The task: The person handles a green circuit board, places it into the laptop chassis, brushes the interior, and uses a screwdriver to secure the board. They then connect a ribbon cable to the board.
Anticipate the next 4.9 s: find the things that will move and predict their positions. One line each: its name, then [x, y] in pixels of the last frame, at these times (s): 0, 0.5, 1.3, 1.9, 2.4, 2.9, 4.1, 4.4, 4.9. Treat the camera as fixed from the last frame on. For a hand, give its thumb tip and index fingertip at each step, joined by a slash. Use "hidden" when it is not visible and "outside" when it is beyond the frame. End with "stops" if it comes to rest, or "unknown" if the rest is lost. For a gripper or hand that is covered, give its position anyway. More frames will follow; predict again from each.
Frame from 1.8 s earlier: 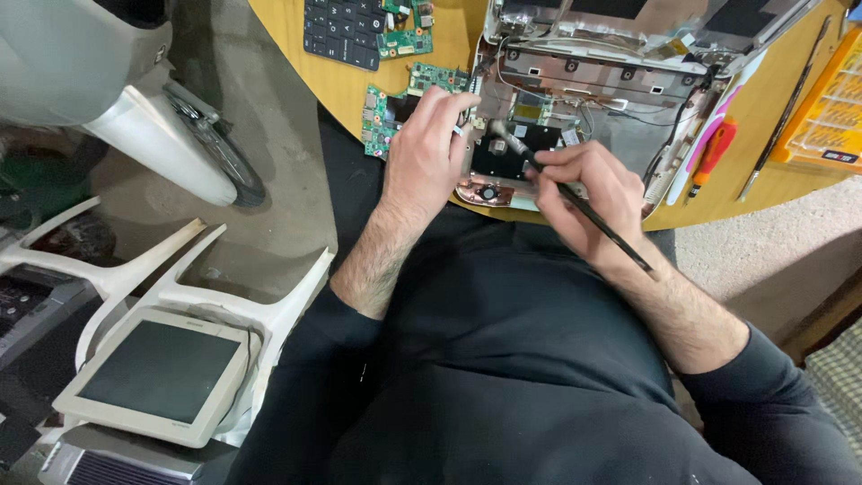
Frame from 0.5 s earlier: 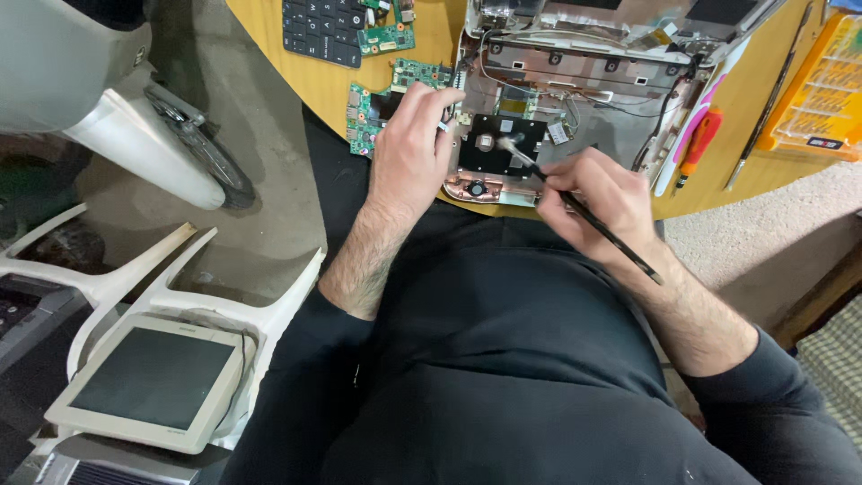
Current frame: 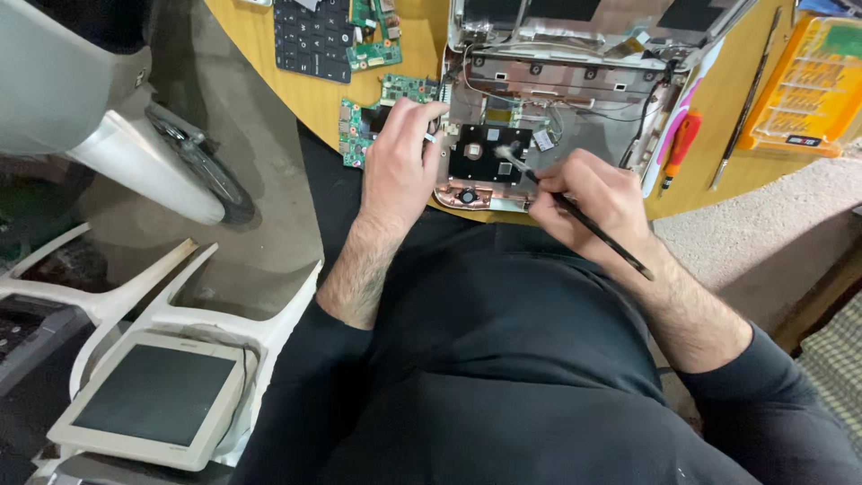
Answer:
black-handled flat paintbrush: [575, 213] [587, 209] [584, 188] [590, 186] [585, 216] [545, 210] [528, 194] [540, 185] [534, 198]
right hand: [549, 183]/[550, 191] [554, 181]/[559, 186] [541, 159]/[545, 169] [559, 164]/[561, 174] [547, 194]/[551, 204] [521, 190]/[525, 199] [503, 174]/[511, 178] [505, 170]/[511, 180] [503, 183]/[510, 192]

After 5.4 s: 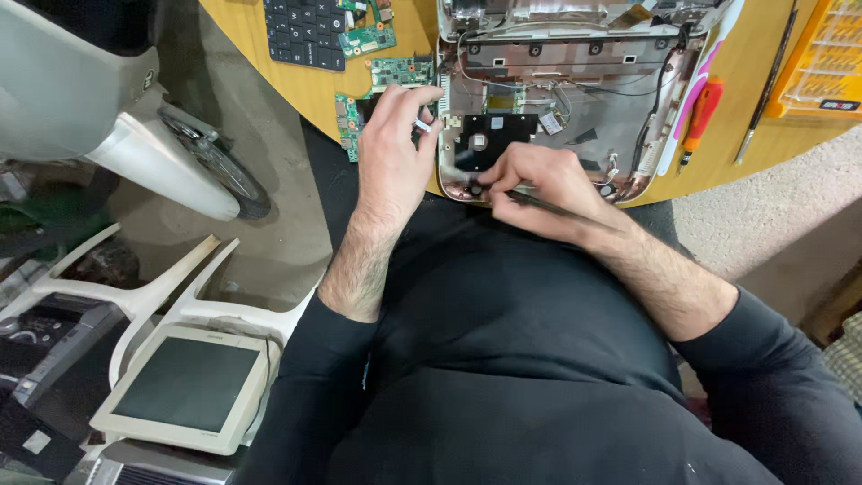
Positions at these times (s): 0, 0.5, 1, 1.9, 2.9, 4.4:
black-handled flat paintbrush: [531, 201] [539, 185] [538, 181] [541, 178] [738, 111] [736, 93]
right hand: [498, 183]/[507, 190] [501, 174]/[509, 182] [504, 159]/[512, 170] [506, 156]/[510, 163] [701, 137]/[762, 101] [478, 105]/[474, 106]

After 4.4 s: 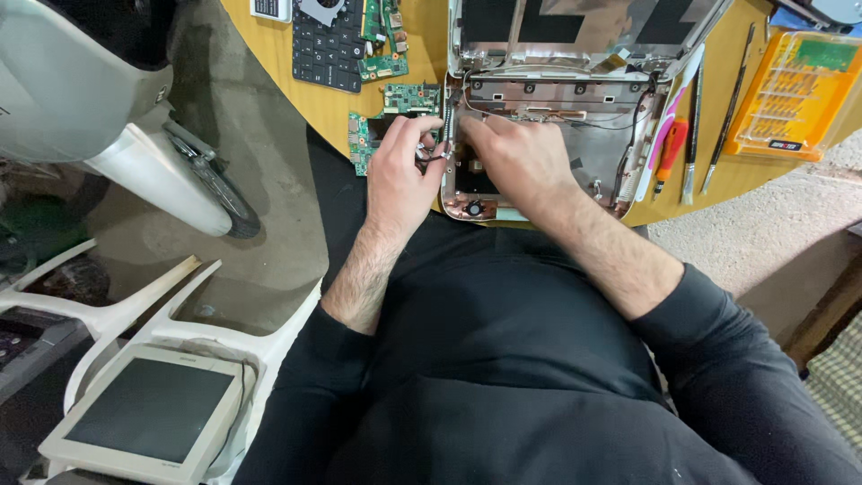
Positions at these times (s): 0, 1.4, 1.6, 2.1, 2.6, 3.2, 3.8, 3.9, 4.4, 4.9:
green motherboard with black patch: [380, 129] [380, 129] [380, 129] [380, 129] [380, 129] [380, 129] [380, 129] [380, 129] [387, 135] [366, 154]
short cable with white connector: [428, 152] [433, 157] [436, 159] [426, 154] [429, 154] [432, 156] [432, 137] [415, 134] [414, 108] [429, 123]
left hand: [441, 146]/[438, 125] [446, 155]/[445, 128] [449, 157]/[452, 131] [443, 161]/[448, 129] [443, 162]/[444, 143] [437, 169]/[430, 139] [409, 162]/[407, 145] [382, 158]/[374, 143] [355, 166]/[326, 146] [325, 173]/[301, 151]
right hand: [477, 133]/[474, 134] [538, 149]/[537, 161] [582, 167]/[576, 173] [760, 104]/[749, 109] [777, 99]/[746, 124] [465, 172]/[453, 153] [453, 167]/[433, 126] [444, 168]/[415, 116] [414, 174]/[392, 152] [407, 207]/[355, 138]

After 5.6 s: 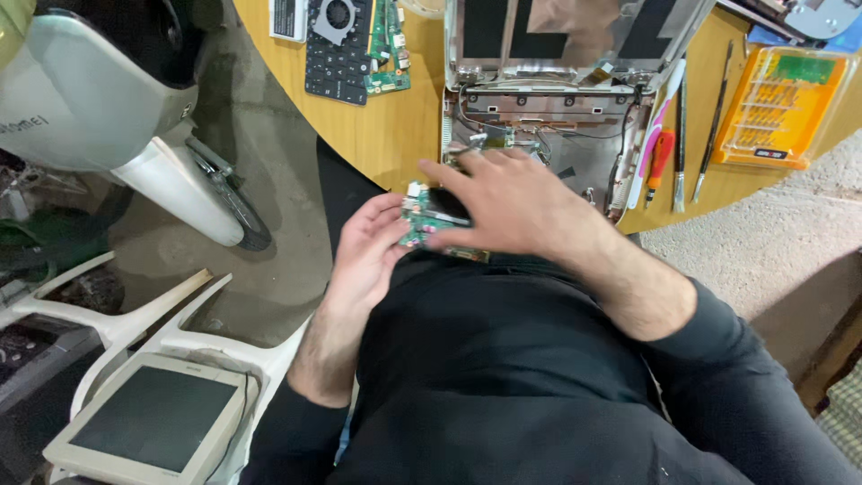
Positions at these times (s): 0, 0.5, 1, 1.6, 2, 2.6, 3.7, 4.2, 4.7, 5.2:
green motherboard with black patch: [444, 209] [521, 210] [567, 218] [516, 232] [494, 208] [486, 168] [480, 170] [484, 172] [501, 179] [481, 176]
short cable with white connector: [471, 141] [480, 159] [488, 157] [490, 155] [460, 144] [431, 144] [431, 149] [452, 151] [475, 154] [475, 154]
left hand: [409, 224]/[404, 201] [478, 216]/[476, 194] [488, 184]/[488, 164] [483, 168]/[479, 170] [446, 153]/[450, 146] [435, 153]/[439, 129] [435, 147]/[437, 146] [442, 160]/[466, 131] [482, 123]/[484, 120] [493, 117]/[485, 117]
right hand: [425, 243]/[421, 168] [525, 265]/[512, 181] [579, 269]/[580, 193] [529, 287]/[515, 206] [508, 260]/[496, 186] [507, 211]/[493, 153] [498, 210]/[493, 161] [499, 206]/[503, 173] [512, 214]/[525, 186] [490, 212]/[505, 182]

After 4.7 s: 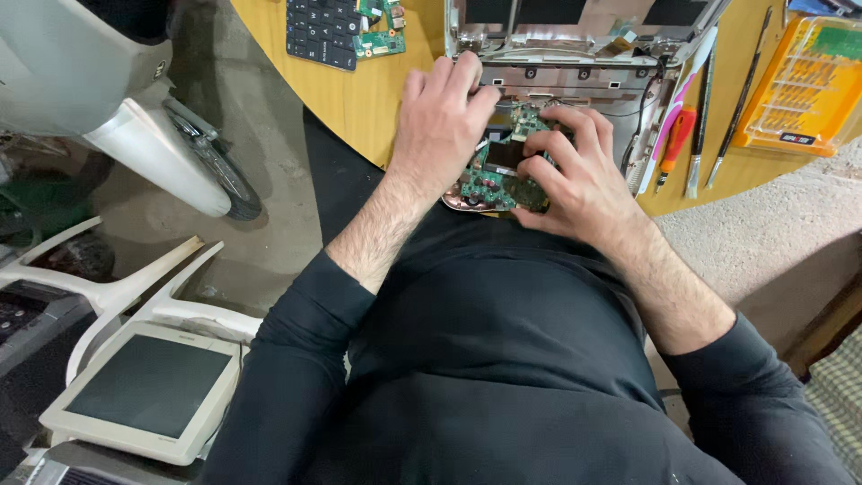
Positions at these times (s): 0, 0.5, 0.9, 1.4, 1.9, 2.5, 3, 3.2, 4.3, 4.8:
green motherboard with black patch: [501, 159] [480, 155] [479, 150] [493, 147] [493, 147] [495, 149] [494, 148] [494, 149] [493, 143] [494, 142]
short cable with white connector: [480, 145] [480, 145] [480, 145] [457, 115] [451, 118] hidden hidden hidden hidden hidden
small wireless card with wires: [543, 139] [543, 139] [543, 139] [543, 139] [553, 137] [556, 126] [560, 134] [567, 127] [574, 138] [589, 137]
left hand: [483, 96]/[485, 94] [495, 90]/[485, 90] [457, 98]/[439, 99] [472, 106]/[448, 116] [450, 111]/[438, 106] [471, 198]/[466, 128] [465, 197]/[462, 128] [464, 195]/[464, 129] [464, 193]/[466, 120] [466, 194]/[466, 120]
right hand: [511, 198]/[527, 169] [488, 195]/[506, 164] [491, 194]/[505, 158] [580, 110]/[583, 108] [540, 154]/[558, 118] [551, 138]/[573, 125] [554, 142]/[574, 124] [557, 131]/[578, 116] [576, 139]/[571, 129] [592, 136]/[585, 124]

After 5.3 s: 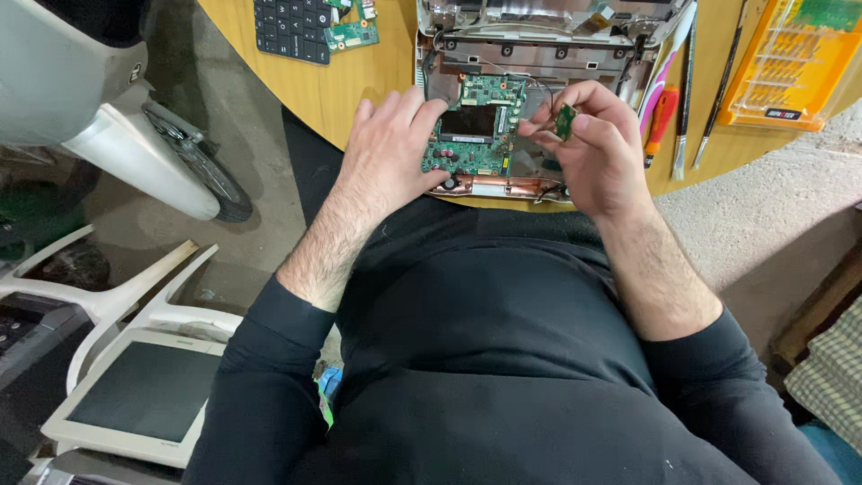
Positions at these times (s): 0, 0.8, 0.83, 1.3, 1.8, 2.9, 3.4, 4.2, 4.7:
short cable with white connector: hidden [398, 105] [397, 106] [392, 109] [392, 112] [405, 117] [408, 118] [416, 125] [416, 125]
small wireless card with wires: [564, 123] [527, 129] [527, 129] hidden hidden hidden hidden [528, 131] [528, 131]
left hand: [444, 178]/[441, 106] [408, 105]/[405, 89] [409, 105]/[406, 93] [412, 104]/[413, 106] [411, 105]/[410, 111] [431, 113]/[414, 110] [428, 112]/[413, 113] [425, 137]/[393, 87] [442, 165]/[425, 134]
right hand: [570, 127]/[561, 113] [511, 138]/[531, 134] [500, 143]/[516, 136] [466, 183]/[440, 120] [456, 175]/[436, 122] [510, 159]/[514, 126] [514, 164]/[514, 128] [674, 457]/[697, 445] outside

